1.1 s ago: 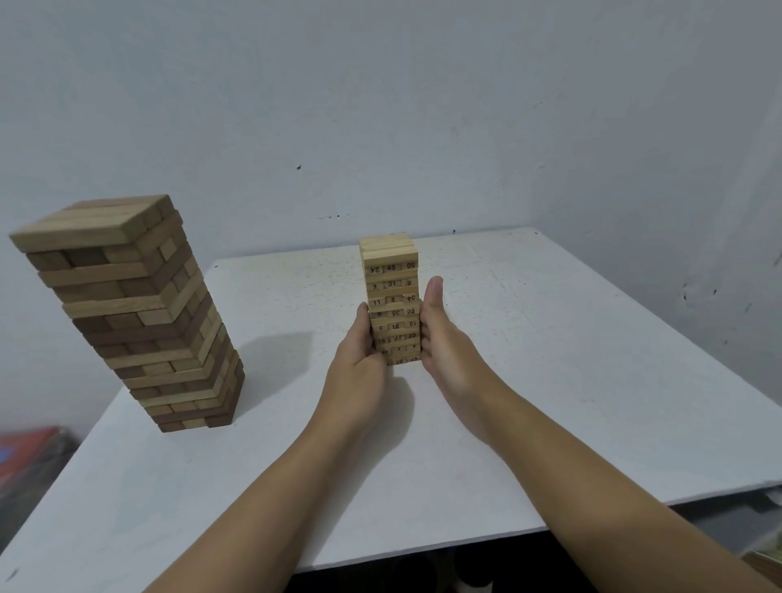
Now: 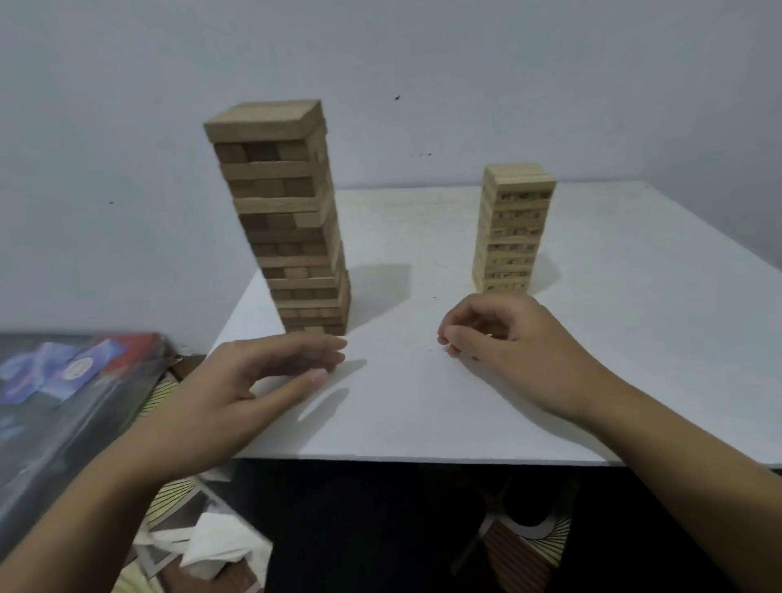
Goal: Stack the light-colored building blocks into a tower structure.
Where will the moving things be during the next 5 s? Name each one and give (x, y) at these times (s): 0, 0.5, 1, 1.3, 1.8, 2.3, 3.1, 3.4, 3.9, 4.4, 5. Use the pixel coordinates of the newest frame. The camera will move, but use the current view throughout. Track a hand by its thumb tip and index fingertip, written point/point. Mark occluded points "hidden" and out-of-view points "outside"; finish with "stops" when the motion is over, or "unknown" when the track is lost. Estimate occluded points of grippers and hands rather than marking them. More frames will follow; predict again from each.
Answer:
tall mixed-brown wooden block tower: (288, 227) (288, 227) (288, 227) (288, 227) (288, 227) (352, 212) (407, 203) stops
left hand: (330, 375)/(351, 351) (292, 347)/(273, 255) (303, 332)/(304, 258) (303, 331)/(308, 267) (308, 330)/(315, 266) (350, 316)/(352, 251) (396, 305)/(397, 243) (401, 308)/(397, 241) (353, 276)/(367, 230) (382, 305)/(415, 271) (393, 295)/(414, 253)
right hand: (448, 332)/(444, 343) (333, 341)/(351, 256) (335, 337)/(348, 249) (336, 335)/(345, 256) (335, 331)/(335, 264) (377, 317)/(371, 261) (423, 302)/(412, 255) (426, 306)/(416, 256) (424, 291)/(441, 222) (418, 308)/(408, 265) (411, 297)/(412, 237)

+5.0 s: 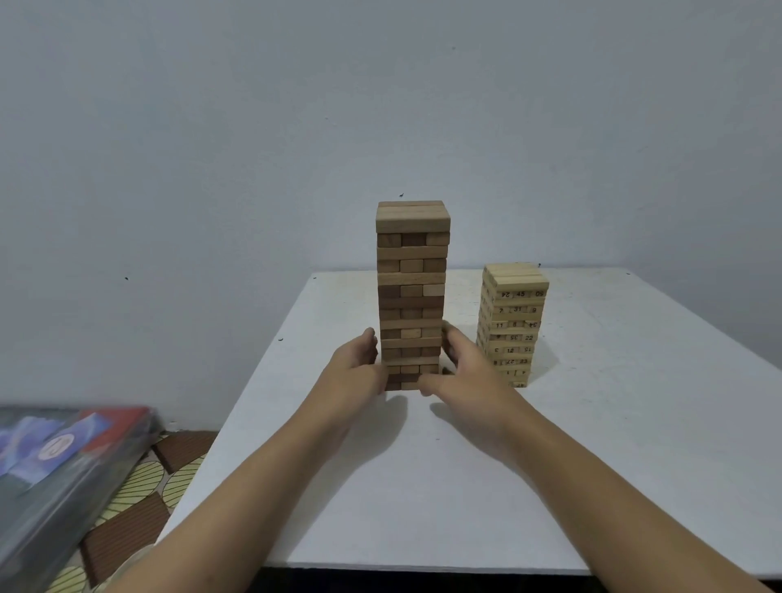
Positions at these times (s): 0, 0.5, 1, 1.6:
left hand: (400, 385)/(418, 341) (392, 258)/(385, 233) (373, 206)/(418, 207) (376, 212)/(395, 208)
right hand: (416, 385)/(416, 325) (450, 245)/(432, 240) (449, 200)/(424, 205) (453, 205)/(441, 200)

